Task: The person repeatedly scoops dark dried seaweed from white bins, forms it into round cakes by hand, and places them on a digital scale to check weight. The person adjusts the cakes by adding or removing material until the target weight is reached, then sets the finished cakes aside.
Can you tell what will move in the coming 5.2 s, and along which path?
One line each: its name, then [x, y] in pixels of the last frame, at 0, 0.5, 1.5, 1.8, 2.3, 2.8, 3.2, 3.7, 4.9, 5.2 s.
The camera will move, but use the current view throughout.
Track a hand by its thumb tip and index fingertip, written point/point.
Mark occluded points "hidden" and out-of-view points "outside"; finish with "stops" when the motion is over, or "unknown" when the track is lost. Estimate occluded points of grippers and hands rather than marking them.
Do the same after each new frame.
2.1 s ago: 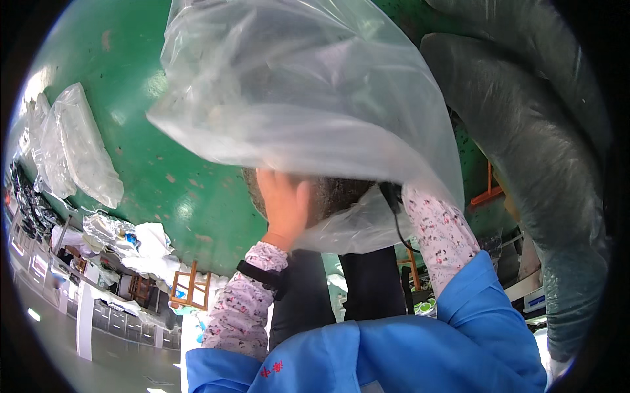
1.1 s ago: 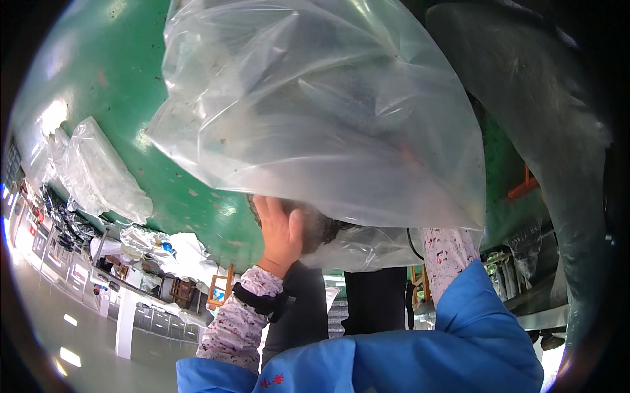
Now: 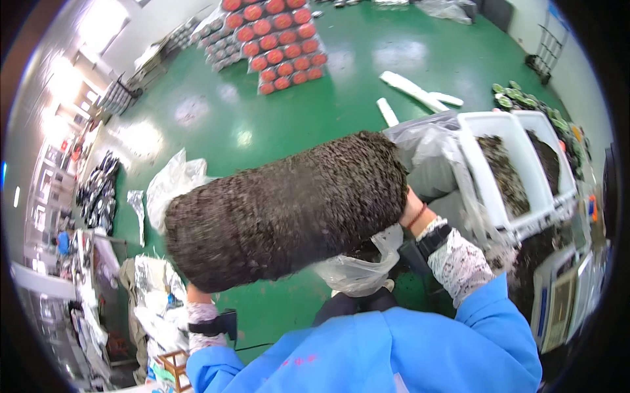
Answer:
tall cylindrical stack of dried seaweed cakes: [287, 209] [426, 233] [529, 316] [542, 277] [553, 257] [557, 252] [558, 254] [578, 243] [542, 239] [555, 243]
round dried seaweed cake: hidden hidden hidden hidden hidden [573, 241] hidden hidden [586, 306] [586, 306]
left hand: [161, 241]/[177, 219] [285, 215]/[315, 210] [506, 279]/[493, 280] [549, 272]/[545, 251] [579, 216]/[578, 218] [592, 225]/[589, 211] [589, 253]/[591, 224] unknown
right hand: [388, 174]/[372, 172] [532, 311]/[520, 288] unknown

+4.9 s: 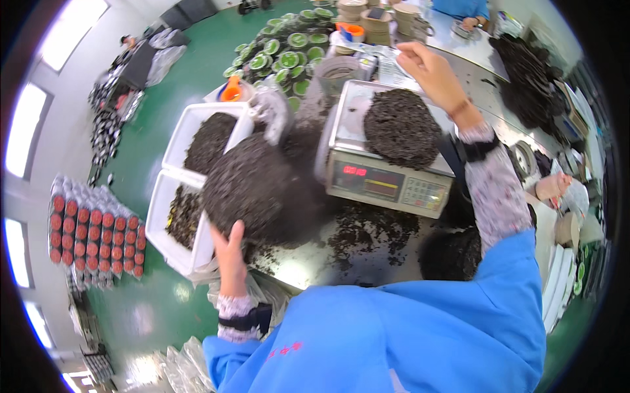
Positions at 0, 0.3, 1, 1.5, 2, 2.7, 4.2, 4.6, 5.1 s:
tall cylindrical stack of dried seaweed cakes: [264, 190] [264, 182] [279, 181] [283, 185] [282, 211] [282, 211] [261, 186] [263, 197] [263, 197]
round dried seaweed cake: [402, 128] [402, 128] [402, 128] [402, 128] [402, 128] [409, 128] [484, 257] stops
round dried seaweed cake: hidden [246, 174] [251, 163] [253, 165] [316, 54] [487, 262] hidden hidden hidden
round dried seaweed cake: hidden hidden hidden hidden [233, 174] [297, 143] [382, 135] stops
round dried seaweed cake: hidden hidden hidden hidden hidden hidden [255, 180] [313, 99] [344, 117]
left hand: [237, 223]/[216, 208] [237, 208]/[206, 183] [228, 191]/[227, 156] [255, 205]/[253, 168] [236, 201]/[236, 176] [272, 166]/[273, 142] [237, 206]/[217, 181] [260, 216]/[250, 179] [286, 200]/[267, 172]
right hand: [397, 59]/[399, 49] [288, 220]/[268, 178] [259, 207]/[258, 161] [266, 199]/[266, 158] [306, 176]/[304, 128] [396, 159]/[407, 130] [256, 226]/[254, 181] [341, 129]/[339, 120] [380, 144]/[377, 131]

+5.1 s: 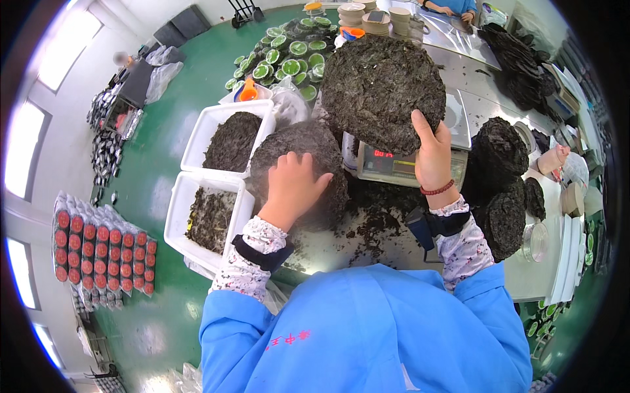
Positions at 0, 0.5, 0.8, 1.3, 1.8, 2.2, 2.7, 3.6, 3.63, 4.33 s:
round dried seaweed cake: [421, 103] [421, 103] [421, 103] [421, 103] [421, 103] [411, 105] [512, 174] [503, 227] [509, 221] [509, 221]
round dried seaweed cake: [384, 94] [398, 102] [398, 103] [365, 105] [351, 124] hidden hidden hidden hidden hidden
round dried seaweed cake: [295, 165] [297, 168] [295, 169] [254, 117] [321, 130] [329, 102] [404, 106] stops
left hand: [327, 181]/[306, 156] [325, 180]/[305, 159] [316, 185]/[304, 163] [215, 154]/[214, 137] [291, 148]/[308, 131] [295, 117]/[299, 109] [361, 120]/[358, 118] [274, 186]/[254, 170] [275, 186]/[253, 170] [272, 191]/[243, 174]
right hand: [417, 113]/[411, 105] [432, 120]/[426, 111] [433, 122]/[426, 114] [414, 107]/[405, 94] [375, 117]/[378, 103] [406, 145]/[413, 112] [524, 205]/[526, 184] [479, 207]/[487, 199] [475, 203]/[482, 193] [396, 138]/[403, 110]

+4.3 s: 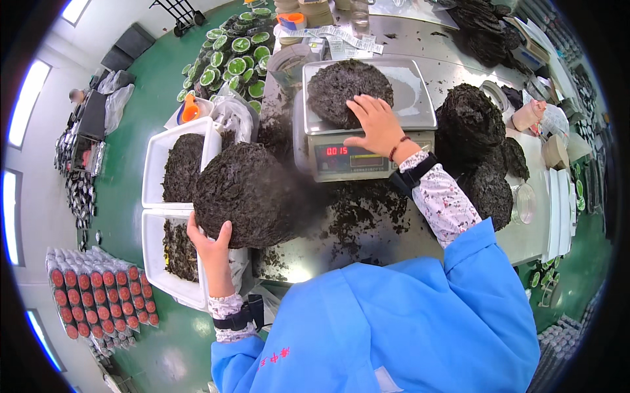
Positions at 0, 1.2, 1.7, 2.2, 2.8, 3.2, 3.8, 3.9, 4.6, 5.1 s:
tall cylindrical stack of dried seaweed cakes: [251, 196] [251, 196] [251, 196] [251, 196] [254, 195] [254, 192] [241, 208] [233, 212] [251, 208] [251, 208]
small torn piece of seaweed: hidden hidden [384, 63] [378, 191] hidden hidden hidden hidden [360, 229] [360, 229]
round dried seaweed cake: hidden hidden hidden hidden [267, 158] [276, 145] [287, 131] [296, 134] [393, 64] [489, 200]
round dried seaweed cake: hidden hidden hidden hidden hidden hidden hidden [227, 194] [234, 158] [221, 155]
left hand: [225, 223]/[193, 210] [367, 103]/[346, 85] [369, 104]/[350, 82] [384, 116]/[369, 79] [226, 230]/[211, 211] [232, 219]/[210, 197] [241, 223]/[228, 210] [244, 223]/[231, 202] [214, 210]/[212, 186] [206, 208]/[210, 183]
right hand: [348, 131]/[351, 99] [356, 74]/[366, 65] [378, 64]/[385, 62] [383, 182]/[385, 166] [249, 228]/[232, 187] [252, 215]/[243, 176] [261, 198]/[256, 175] [261, 200]/[254, 175] [375, 148]/[368, 115] [237, 231]/[223, 194]

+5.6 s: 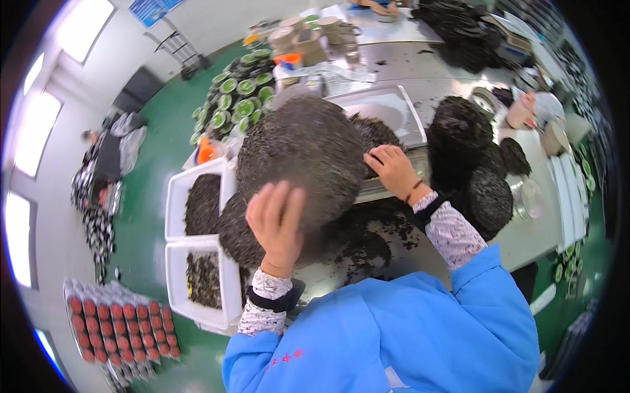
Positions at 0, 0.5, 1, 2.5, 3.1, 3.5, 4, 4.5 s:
round dried seaweed cake: [372, 145] [520, 167] [487, 192] hidden hidden hidden hidden hidden
round dried seaweed cake: [300, 162] [346, 120] [346, 120] [499, 195] [493, 187] stops
round dried seaweed cake: hidden hidden hidden hidden hidden [274, 195] [212, 237] [331, 98]
left hand: [284, 215]/[287, 188] [312, 152]/[306, 150] [241, 244]/[219, 231] [243, 240]/[215, 225] [220, 239]/[205, 219] [257, 244]/[223, 229] [234, 232]/[218, 213] [239, 252]/[218, 242]
right hand: [380, 168]/[367, 154] [511, 207]/[517, 180] [472, 207]/[481, 191] [471, 210]/[481, 197] [249, 236]/[245, 219] [337, 171]/[341, 141] [275, 263]/[253, 234] [356, 100]/[363, 70]

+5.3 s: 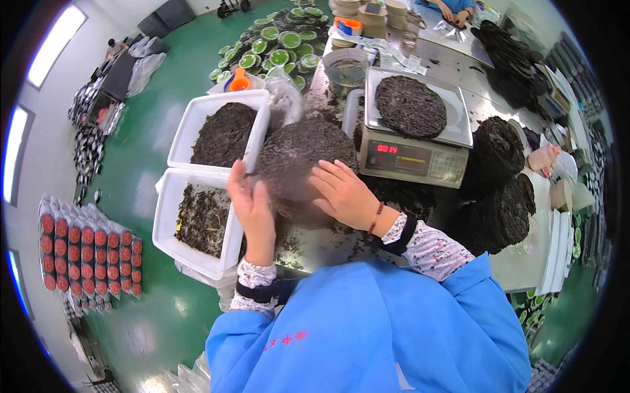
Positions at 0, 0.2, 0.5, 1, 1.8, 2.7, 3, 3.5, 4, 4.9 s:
round dried seaweed cake: [411, 106] [411, 106] [411, 106] [411, 106] [410, 108] [405, 110] [402, 112] [424, 109] [442, 137] [517, 215]
round dried seaweed cake: [303, 160] [308, 156] [368, 98] [307, 163] stops
thin torn layer of seaweed: hidden hidden hidden hidden hidden [436, 109] [475, 139] [415, 212] [415, 212] hidden
left hand: [260, 183]/[241, 163] [276, 192]/[254, 175] [287, 195]/[256, 173] [250, 186]/[227, 164] [408, 107]/[397, 86] [393, 109]/[396, 91] [392, 105]/[393, 88] [380, 121]/[384, 85] [271, 212]/[271, 189] [253, 218]/[248, 200]
right hand: [318, 202]/[315, 179] [328, 184]/[329, 174] [415, 117]/[412, 103] [337, 202]/[325, 174] [419, 89]/[421, 85] [429, 110]/[423, 104] [467, 150]/[461, 137] [439, 158]/[441, 139] [437, 158]/[428, 142] [369, 182]/[356, 159]

